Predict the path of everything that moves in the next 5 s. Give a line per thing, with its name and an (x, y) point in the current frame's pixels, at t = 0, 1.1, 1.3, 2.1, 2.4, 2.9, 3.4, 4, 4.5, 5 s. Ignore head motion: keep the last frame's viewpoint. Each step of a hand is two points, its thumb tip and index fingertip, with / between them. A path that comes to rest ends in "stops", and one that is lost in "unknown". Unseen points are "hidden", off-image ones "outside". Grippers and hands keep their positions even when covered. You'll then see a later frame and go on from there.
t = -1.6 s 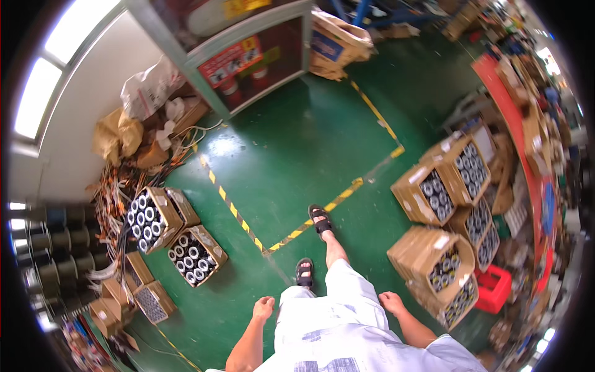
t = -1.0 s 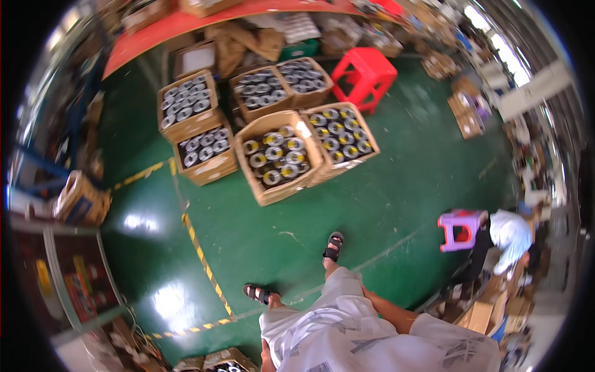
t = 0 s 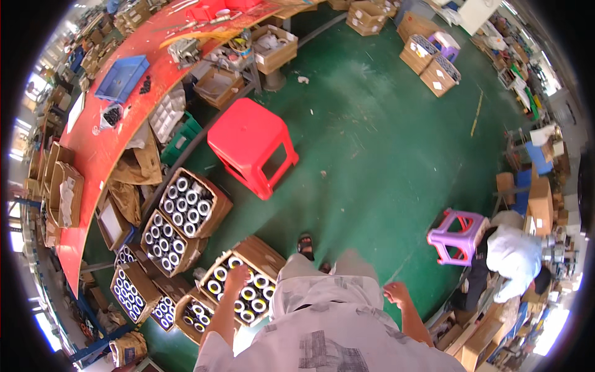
red plastic stool: (251, 144) (251, 144) (251, 144) (251, 144) (251, 144) (252, 130) (234, 106) (212, 73) stops
left hand: (244, 266)/(248, 270) (208, 133)/(208, 139) (159, 104)/(157, 108) (147, 73)/(146, 73) (174, 114)/(175, 116) (220, 176)/(225, 176) (191, 167)/(197, 167) (199, 108)/(201, 108) (218, 91)/(220, 91) (214, 104)/(217, 106)
right hand: (384, 287)/(384, 291) (302, 52)/(306, 55) (276, 68)/(278, 71) (233, 59)/(232, 60) (238, 48)/(238, 47) (242, 50)/(242, 50) (237, 44)/(238, 42) (232, 34)/(232, 32) (211, 29)/(213, 29) (209, 35)/(211, 36)

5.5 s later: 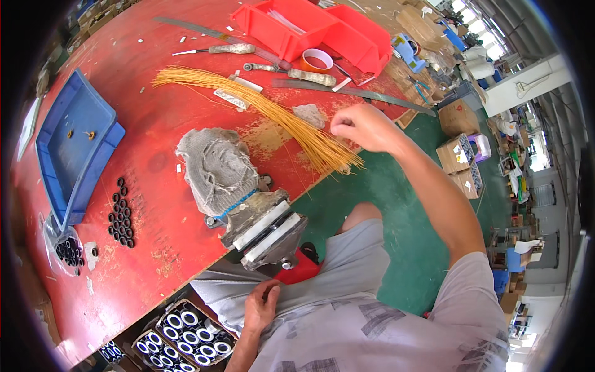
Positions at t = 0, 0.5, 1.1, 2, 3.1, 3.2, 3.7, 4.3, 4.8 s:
thin copper wire strands: hidden hidden hidden (323, 178) (321, 182) (324, 180) (340, 193) (357, 232) (364, 255)
left hand: (277, 289)/(276, 283) (179, 136)/(187, 129) (261, 115)/(263, 100) (332, 221)/(303, 202) (308, 199)/(318, 191) (315, 195)/(327, 189) (328, 180)/(336, 179) (330, 188)/(339, 187) (349, 229)/(353, 229)
right hand: (336, 133)/(335, 131) (355, 162)/(355, 158) (352, 191)/(356, 187) (329, 187)/(330, 183) (328, 185)/(325, 188) (329, 183)/(327, 187) (353, 206)/(353, 212) (408, 295)/(408, 298) (415, 321)/(415, 324)

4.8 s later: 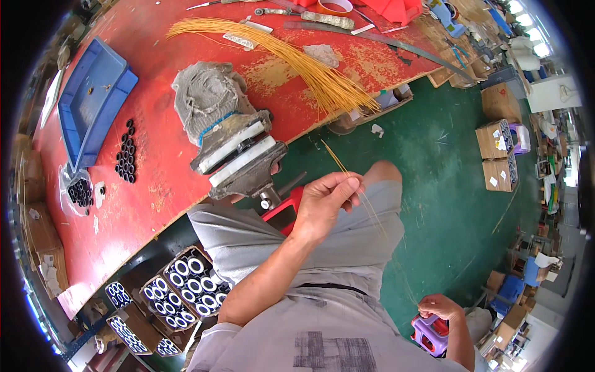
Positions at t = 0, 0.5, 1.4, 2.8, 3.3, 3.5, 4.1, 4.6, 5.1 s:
thin copper wire strands: (377, 219) (351, 245) (304, 232) (258, 154) (263, 163) (262, 164) (258, 162) (264, 172) (253, 146)
left hand: (354, 180)/(360, 181) (331, 219)/(341, 218) (290, 216)/(301, 211) (234, 150)/(237, 138) (247, 157)/(238, 147) (240, 161)/(236, 151) (239, 148)/(236, 146) (246, 151)/(241, 149) (254, 146)/(248, 140)
right hand: (420, 308)/(419, 311) (373, 252)/(371, 231) (312, 239)/(309, 237) (269, 173)/(275, 171) (267, 172)/(273, 170) (267, 171)/(273, 170) (265, 171)/(269, 171) (280, 189)/(270, 180) (250, 141)/(238, 134)

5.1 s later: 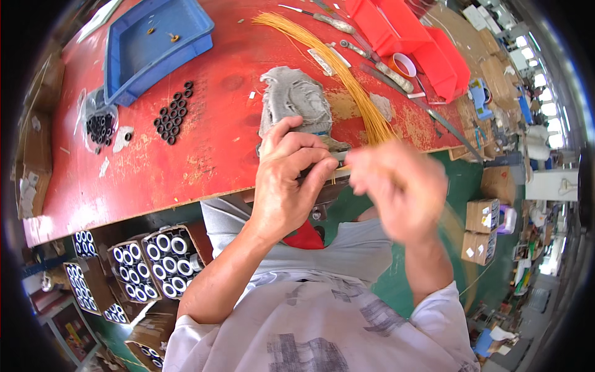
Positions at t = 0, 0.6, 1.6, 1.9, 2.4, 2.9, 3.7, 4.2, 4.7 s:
hook tool with white tip and cloth-wrapped handle: (318, 17) (318, 17) (318, 17) (318, 17) (319, 15) (348, 38) (329, 228) (356, 267) (389, 284)
thin copper wire strands: (342, 168) (308, 92) (266, 68) (261, 70) (260, 63) (263, 65) (270, 68) (322, 195) (335, 213)
left hand: (328, 166)/(326, 159) (327, 171)/(324, 166) (312, 183)/(314, 167) (308, 181)/(306, 172) (312, 185)/(305, 173) (309, 186)/(307, 172) (317, 181)/(316, 159) (310, 169)/(314, 154) (311, 162)/(312, 155)
right hand: (359, 168)/(354, 160) (309, 98)/(315, 99) (405, 117)/(405, 113) (428, 117)/(431, 114) (337, 28)/(337, 24) (372, 69)/(372, 56) (343, 250)/(330, 239) (372, 284)/(353, 283) (388, 304)/(383, 303)

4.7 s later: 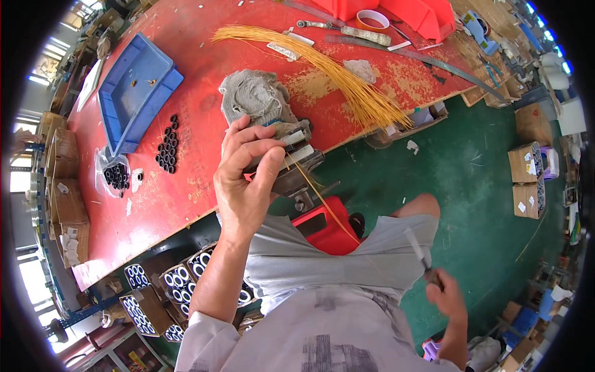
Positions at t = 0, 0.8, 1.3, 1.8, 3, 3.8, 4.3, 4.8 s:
hook tool with white tip and cloth-wrapped handle: (426, 266) (358, 182) (322, 244) (350, 246) (358, 269) (326, 207) (327, 189) (363, 281)
thin copper wire strands: (321, 200) (323, 184) (291, 222) (235, 225) (334, 216) (249, 128) (255, 123) (320, 233)
left hand: (278, 154)/(278, 146) (280, 157)/(280, 148) (287, 173)/(278, 159) (256, 168)/(250, 163) (279, 188)/(260, 172) (271, 105)/(269, 98) (280, 102)/(278, 99) (300, 176)/(287, 170)
right hand: (428, 289)/(424, 289) (350, 204)/(350, 198) (290, 275)/(285, 272) (334, 232)/(335, 207) (378, 285)/(382, 262) (361, 231)/(353, 214) (368, 212)/(364, 192) (380, 294)/(380, 273)

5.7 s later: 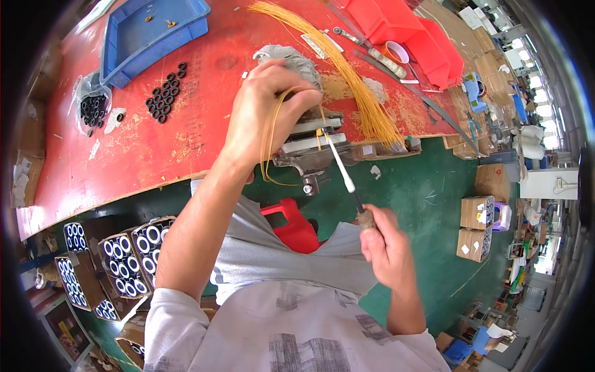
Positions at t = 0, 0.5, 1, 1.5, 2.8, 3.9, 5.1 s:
hook tool with white tip and cloth-wrapped handle: (357, 201) (362, 295) (345, 183) (350, 306) (336, 212) (326, 201) (312, 172)
thin copper wire strands: (277, 104) (283, 192) (286, 97) (283, 204) (282, 92) (299, 84) (310, 70)
left hand: (312, 101)/(310, 95) (289, 128)/(289, 121) (314, 93)/(310, 86) (303, 137)/(308, 125) (304, 94)/(302, 87) (300, 62)/(294, 52) (296, 61)/(288, 54)
right hand: (367, 230)/(363, 210) (368, 314)/(357, 295) (358, 211)/(341, 197) (365, 307)/(354, 287) (352, 237)/(327, 228) (344, 229)/(316, 221) (332, 204)/(300, 197)

